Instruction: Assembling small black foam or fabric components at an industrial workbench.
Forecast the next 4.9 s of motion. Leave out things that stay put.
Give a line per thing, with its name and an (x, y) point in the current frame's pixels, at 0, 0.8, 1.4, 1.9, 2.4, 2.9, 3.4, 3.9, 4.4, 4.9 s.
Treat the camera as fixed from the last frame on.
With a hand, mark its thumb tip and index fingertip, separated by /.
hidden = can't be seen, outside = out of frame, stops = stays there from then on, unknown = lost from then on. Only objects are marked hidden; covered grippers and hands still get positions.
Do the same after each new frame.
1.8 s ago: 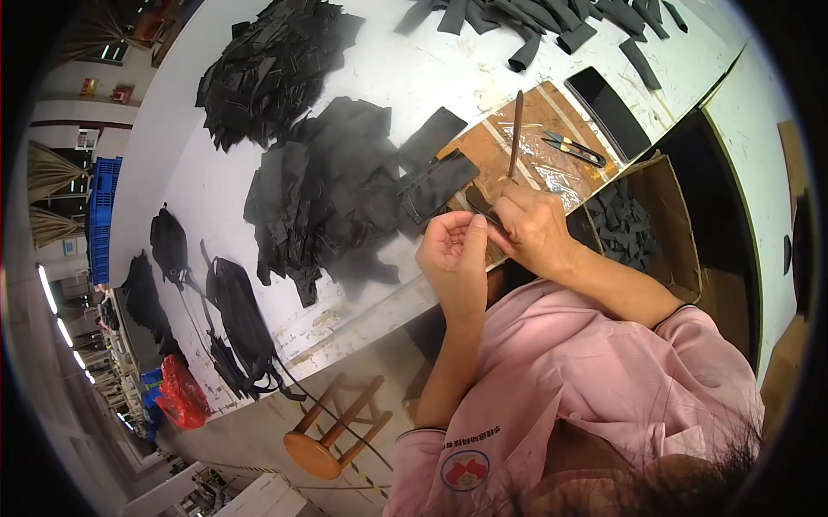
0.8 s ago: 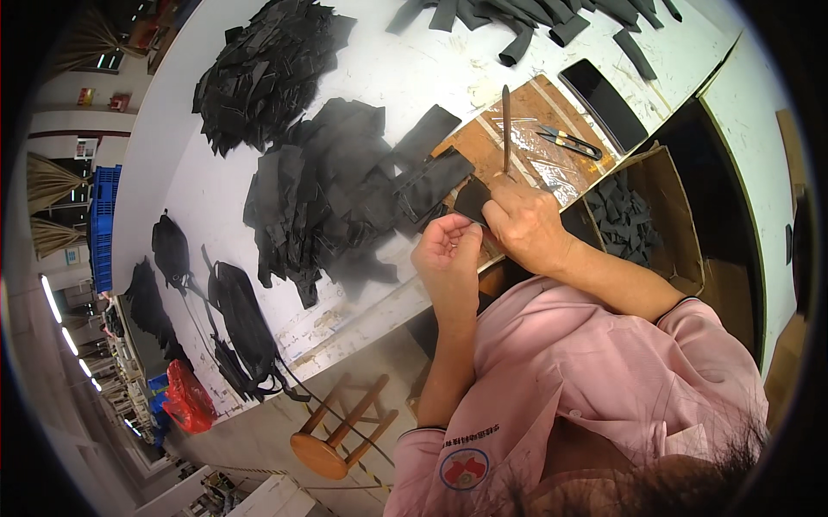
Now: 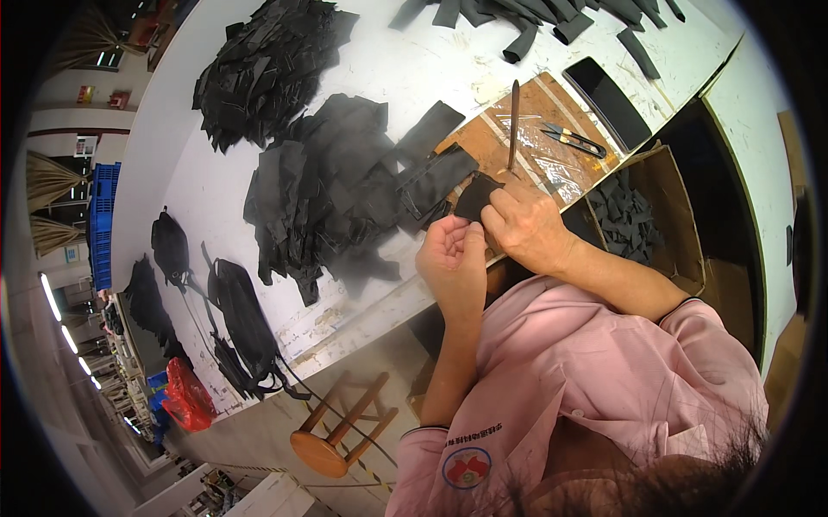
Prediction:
small black fabric sleeve: (476, 198) (472, 201) (471, 203) (471, 205) (466, 214) (475, 214) (490, 218) (511, 190) (494, 130) (492, 134)
left hand: (473, 224)/(468, 222) (467, 222)/(469, 219) (464, 223)/(465, 219) (458, 225)/(458, 215) (477, 220)/(476, 216) (478, 232)/(464, 205) (482, 227)/(470, 208) (493, 181)/(486, 167) (463, 123)/(476, 99) (469, 142)/(480, 106)
right hand: (495, 228)/(504, 224) (491, 227)/(501, 224) (491, 227)/(499, 223) (491, 228)/(498, 225) (481, 234)/(483, 209) (489, 214)/(490, 208) (495, 198)/(502, 209) (525, 166)/(528, 174) (504, 108)/(522, 137) (503, 108)/(517, 134)

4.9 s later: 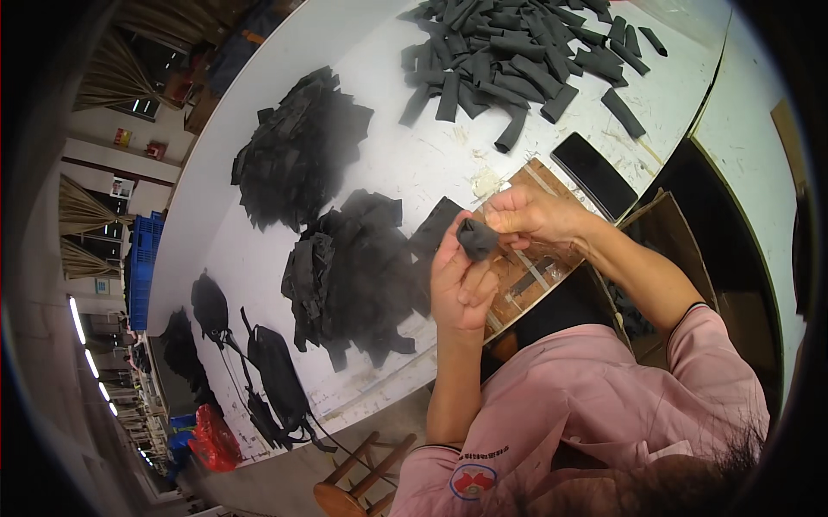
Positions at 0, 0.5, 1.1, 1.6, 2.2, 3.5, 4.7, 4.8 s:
thin brown wooden stick: hidden hidden hidden hidden hidden (502, 259) (497, 225) (497, 226)
small black fabric sleeve: (476, 239) (486, 234) (475, 228) (492, 228) (489, 233) hidden hidden hidden
small black fabric sleeve: (435, 225) (435, 225) (435, 225) (435, 225) (435, 225) (449, 226) (422, 277) (423, 269)
left hand: (458, 247)/(466, 216) (478, 237)/(469, 220) (487, 228)/(486, 215) (501, 225)/(508, 223) (476, 229)/(479, 211) (440, 246)/(438, 245) (419, 297)/(416, 295) (423, 298)/(419, 296)
right hand: (483, 218)/(497, 236) (482, 222)/(493, 235) (493, 244)/(507, 227) (493, 251)/(504, 248) (492, 252)/(499, 238) (510, 253)/(520, 273) (428, 295)/(431, 278) (429, 302)/(433, 284)

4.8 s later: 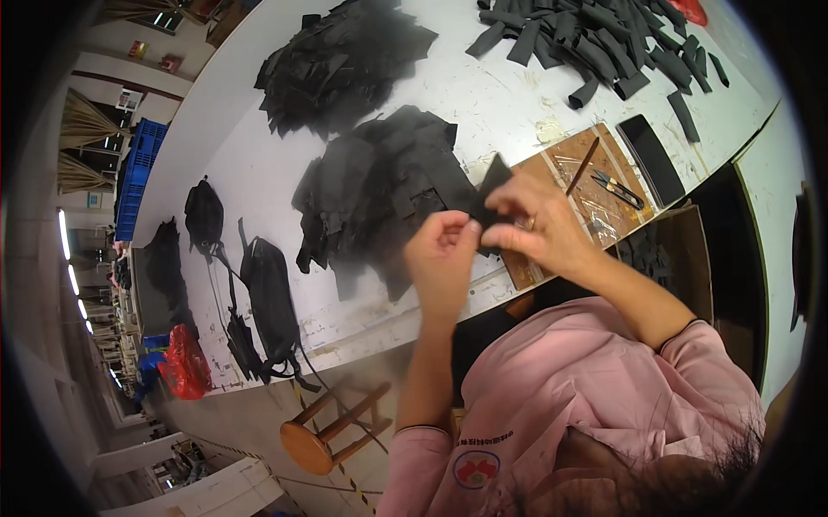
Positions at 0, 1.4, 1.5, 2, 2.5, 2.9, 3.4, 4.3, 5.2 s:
small black fabric sleeve: (489, 194) (573, 211) (594, 218) (557, 163) (579, 162) (566, 150) (575, 155) (571, 165) (567, 160)
left hand: (481, 226)/(476, 223) (563, 221)/(558, 209) (574, 204)/(567, 192) (530, 163)/(543, 143) (556, 160)/(553, 138) (584, 159)/(582, 149) (589, 155)/(581, 132) (571, 164)/(569, 138) (581, 159)/(585, 153)
right hand: (491, 231)/(497, 213) (584, 210)/(588, 213) (599, 187)/(604, 191) (567, 151)/(571, 178) (585, 177)/(592, 164) (575, 185)/(586, 179) (570, 183)/(582, 185) (569, 189)/(572, 179) (570, 187)/(573, 180)

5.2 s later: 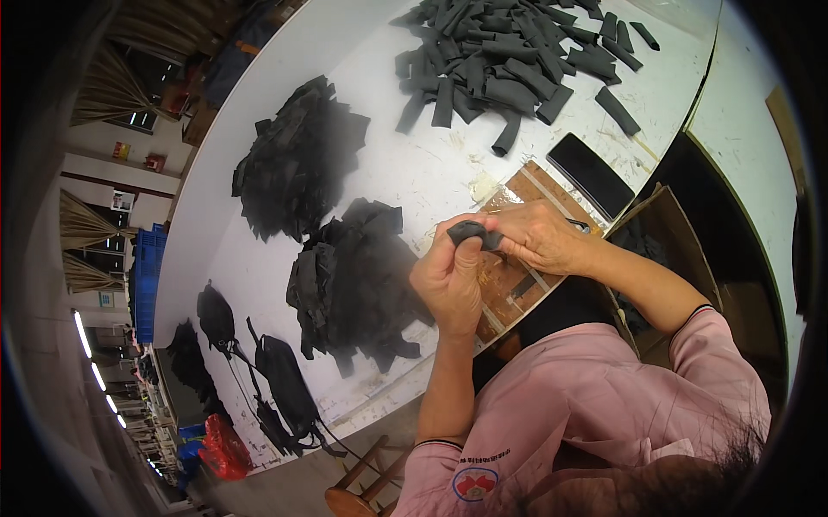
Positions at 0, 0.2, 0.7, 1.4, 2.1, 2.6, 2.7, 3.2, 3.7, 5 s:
small black fabric sleeve: (474, 235) (479, 238) (481, 243) (473, 247) (477, 252) (474, 257) (476, 256) (478, 257) (478, 255) hidden
left hand: (481, 234)/(486, 225) (480, 239)/(480, 221) (477, 240)/(475, 229) (455, 246)/(450, 238) (461, 248)/(450, 230) (449, 249)/(446, 243) (456, 247)/(453, 239) (464, 249)/(461, 247) (461, 246)/(460, 243) (390, 283)/(389, 282)
right hand: (491, 251)/(498, 240) (490, 255)/(494, 244) (494, 258)/(504, 248) (492, 258)/(508, 247) (493, 265)/(511, 253) (496, 262)/(508, 253) (496, 263)/(509, 254) (496, 265)/(509, 254) (495, 263)/(509, 254) (444, 302)/(451, 265)

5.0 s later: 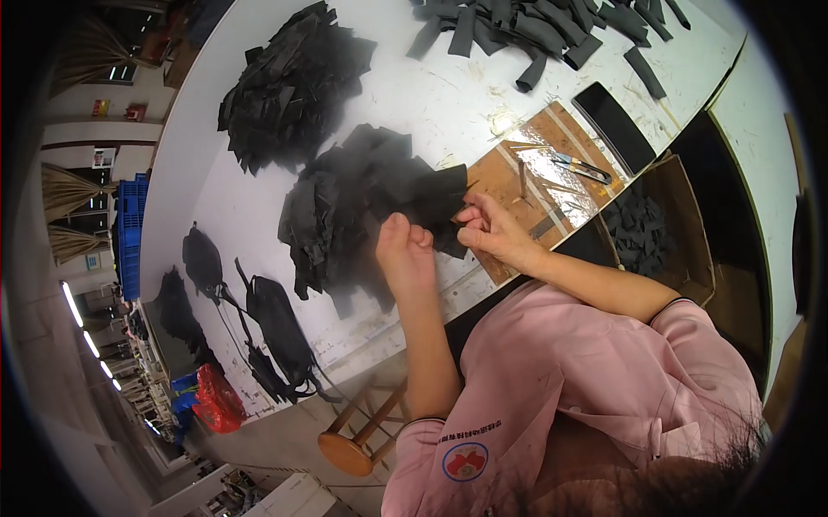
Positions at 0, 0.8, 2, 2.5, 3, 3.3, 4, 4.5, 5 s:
small black fabric sleeve: (386, 211) (438, 225) (421, 245) (440, 242) (468, 262) (492, 256) (502, 174) (498, 174) (516, 189)
left hand: (397, 216)/(397, 216) (442, 224)/(434, 226) (429, 254)/(426, 253) (443, 259)/(430, 243) (457, 276)/(449, 247) (486, 273)/(479, 249) (471, 169)/(486, 142) (472, 178)/(479, 155) (501, 191)/(496, 174)
right hand: (458, 239)/(463, 200) (465, 245)/(474, 236) (440, 258)/(441, 254) (455, 248)/(453, 240) (468, 246)/(478, 255) (500, 244)/(504, 248) (516, 149)/(530, 172) (506, 158)/(519, 177) (513, 170)/(519, 187)

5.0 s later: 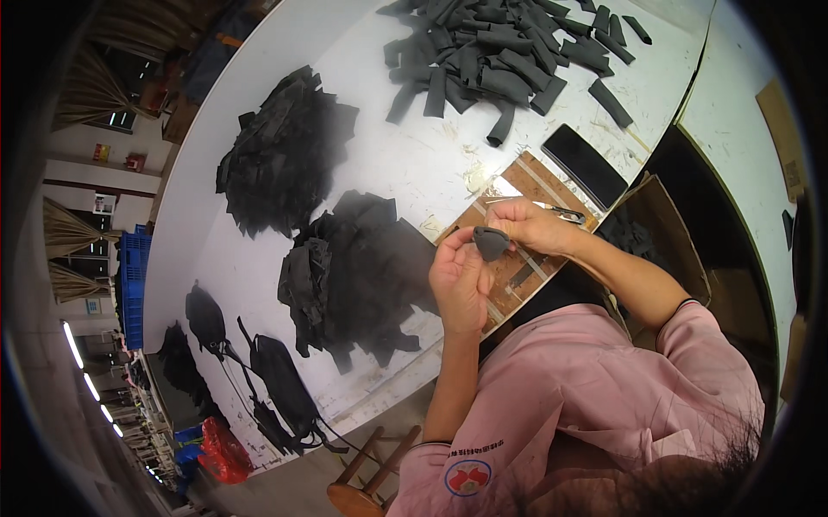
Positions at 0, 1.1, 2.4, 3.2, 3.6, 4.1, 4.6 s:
small black fabric sleeve: (457, 246) (457, 246) (457, 246) (468, 290) (482, 272) (478, 271) (462, 274)
left hand: (476, 247)/(472, 231) (510, 234)/(504, 225) (439, 234)/(430, 224) (445, 278)/(451, 274) (467, 288)/(464, 284) (469, 283)/(467, 285) (462, 288)/(459, 286)
right hand: (486, 226)/(494, 240) (493, 246)/(505, 237) (475, 103)/(484, 136) (468, 303)/(459, 279) (481, 280)/(493, 274) (485, 287)/(493, 274) (478, 289)/(479, 282)

